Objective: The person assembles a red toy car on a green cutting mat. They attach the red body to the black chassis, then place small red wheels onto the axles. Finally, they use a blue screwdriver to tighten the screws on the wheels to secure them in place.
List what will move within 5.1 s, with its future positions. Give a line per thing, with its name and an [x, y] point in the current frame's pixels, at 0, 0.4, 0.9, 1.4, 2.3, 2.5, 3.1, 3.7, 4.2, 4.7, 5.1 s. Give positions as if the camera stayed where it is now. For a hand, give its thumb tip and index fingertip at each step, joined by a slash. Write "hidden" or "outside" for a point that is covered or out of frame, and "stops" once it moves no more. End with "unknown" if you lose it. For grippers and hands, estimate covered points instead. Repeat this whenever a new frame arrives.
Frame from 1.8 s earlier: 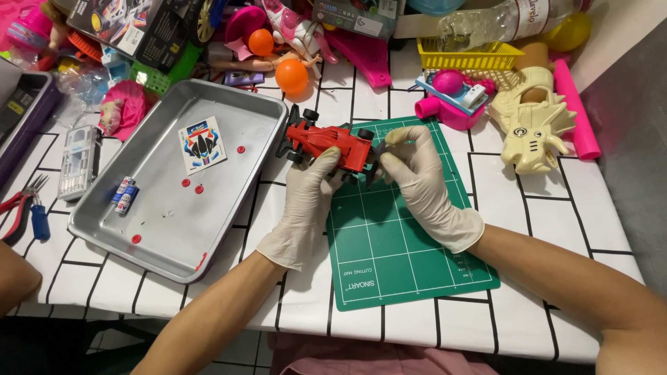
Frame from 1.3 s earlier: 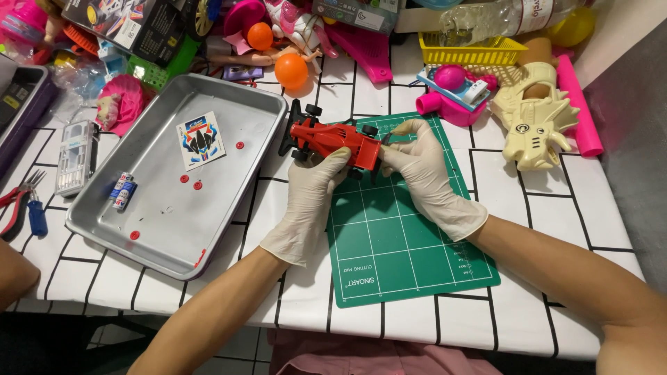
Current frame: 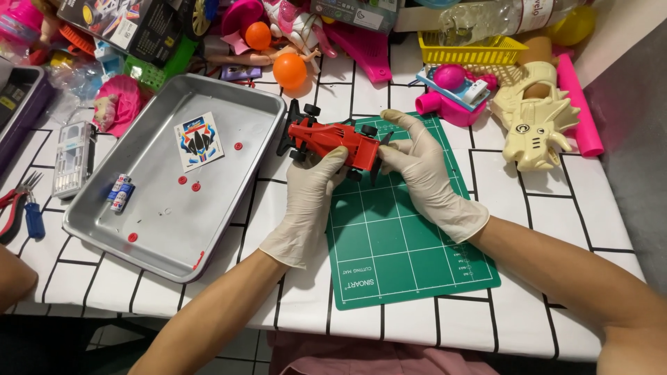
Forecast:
right hand: [375, 149]/[385, 113] [368, 148]/[385, 112] [362, 164]/[383, 109] [365, 159]/[384, 111] [365, 157]/[381, 114] [368, 156]/[380, 113] [363, 161]/[380, 116] [374, 150]/[379, 115] [364, 157]/[377, 113] stops

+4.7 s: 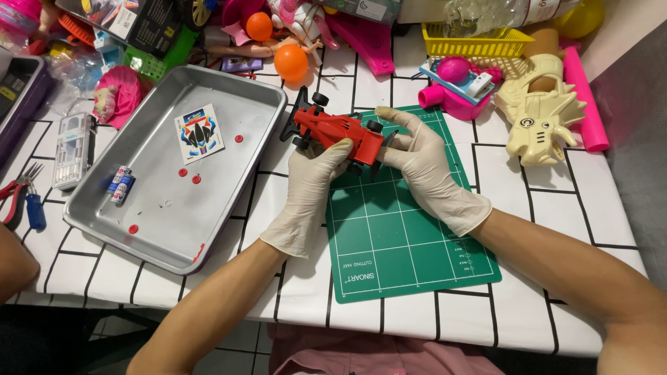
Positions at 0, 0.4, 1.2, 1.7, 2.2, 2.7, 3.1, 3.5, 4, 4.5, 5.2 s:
red toy car with black chassis: [338, 133] [337, 133] [330, 131] [325, 130] [320, 127] [317, 126] [316, 126] [315, 126] [317, 127] [328, 133] [332, 135]
left hand: [357, 139]/[333, 123] [357, 139]/[331, 124] [345, 129]/[322, 116] [339, 128]/[315, 114] [334, 127]/[311, 110] [330, 124]/[308, 107] [329, 125]/[308, 110] [326, 123]/[305, 107] [330, 126]/[310, 112] [344, 136]/[323, 120] [346, 137]/[327, 122]
right hand: [362, 152]/[377, 108] [363, 152]/[378, 109] [374, 145]/[378, 113] [398, 120]/[394, 126] [384, 131]/[379, 133] [380, 134]/[381, 146] [376, 138]/[377, 149] [376, 139]/[390, 166] [364, 162]/[403, 166] [362, 163]/[394, 171] [363, 160]/[394, 169]

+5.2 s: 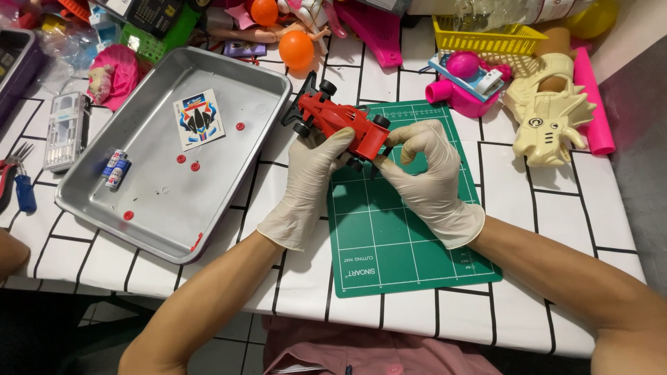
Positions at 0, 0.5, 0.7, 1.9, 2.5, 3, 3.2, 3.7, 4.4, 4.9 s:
red toy car with black chassis: [341, 125] [333, 121] [334, 125] [356, 143] [353, 157] [350, 167] [353, 164] stops
small red wheel: [240, 126] [240, 126] [240, 126] [240, 126] [240, 126] [240, 126] [240, 126] [292, 122] [374, 116] [371, 122]
left hand: [356, 128]/[335, 112] [338, 114]/[332, 108] [330, 113]/[333, 116] [360, 135]/[352, 135] [350, 152]/[339, 156] [345, 152]/[326, 157] [346, 154]/[327, 159] [348, 154]/[329, 156] [351, 157]/[328, 139] [352, 157]/[330, 138]
right hand: [372, 153]/[405, 163] [384, 151]/[406, 159] [405, 136]/[415, 139] [373, 146]/[370, 133] [373, 159]/[366, 147] [268, 127]/[253, 120] [241, 120]/[222, 120] [228, 109]/[220, 112] [371, 125]/[368, 103] [365, 130]/[363, 108]

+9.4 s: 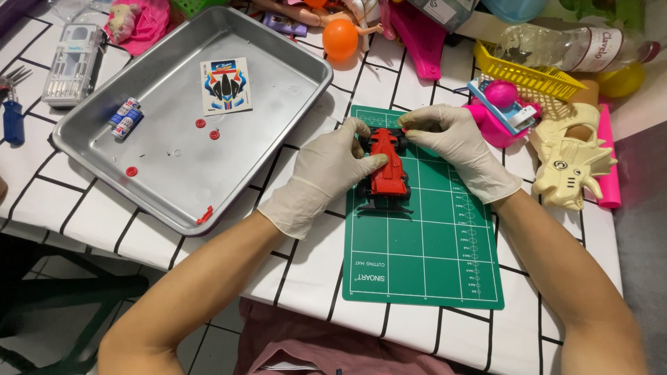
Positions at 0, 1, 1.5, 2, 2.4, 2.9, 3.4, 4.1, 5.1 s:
small red wheel: [200, 123] [200, 123] [200, 123] [200, 123] [200, 123] [203, 120] [273, 120] [362, 119] [361, 119]
left hand: [387, 161]/[367, 137] [388, 161]/[368, 137] [383, 159]/[367, 136] [372, 141]/[375, 133] [198, 110]/[210, 94] [195, 127]/[201, 120] [376, 114]/[385, 107] [358, 119]/[369, 115] [359, 120]/[366, 113]
right hand: [401, 135]/[403, 115] [405, 125]/[406, 109] [409, 122]/[410, 111] [427, 112]/[423, 99] [434, 111]/[449, 61] [430, 114]/[474, 47] [429, 116]/[429, 89] [419, 118]/[420, 90] [418, 120]/[417, 97]

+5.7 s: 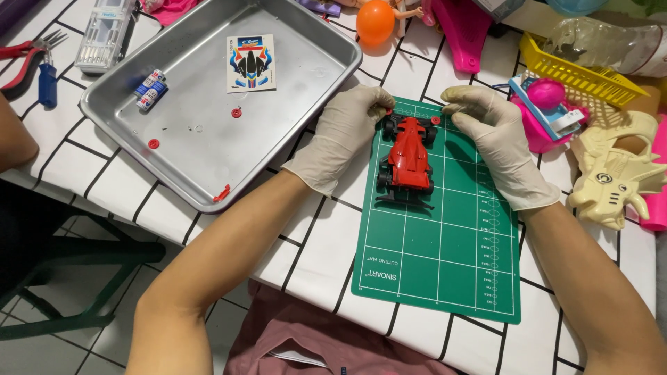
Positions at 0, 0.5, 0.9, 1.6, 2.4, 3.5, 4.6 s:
red toy car with black chassis: [410, 155] [410, 155] [406, 164] stops
left hand: [386, 112]/[393, 106] [381, 116]/[393, 111] [381, 118]/[395, 114] [384, 120]/[396, 113] [385, 123]/[395, 116] [381, 99]/[386, 93] [242, 121]/[236, 117]
right hand: [449, 117]/[449, 93] [449, 117]/[449, 94] [448, 117]/[448, 95] [444, 118]/[442, 98] [444, 119]/[441, 98] [449, 120]/[438, 105] [463, 108]/[461, 88]

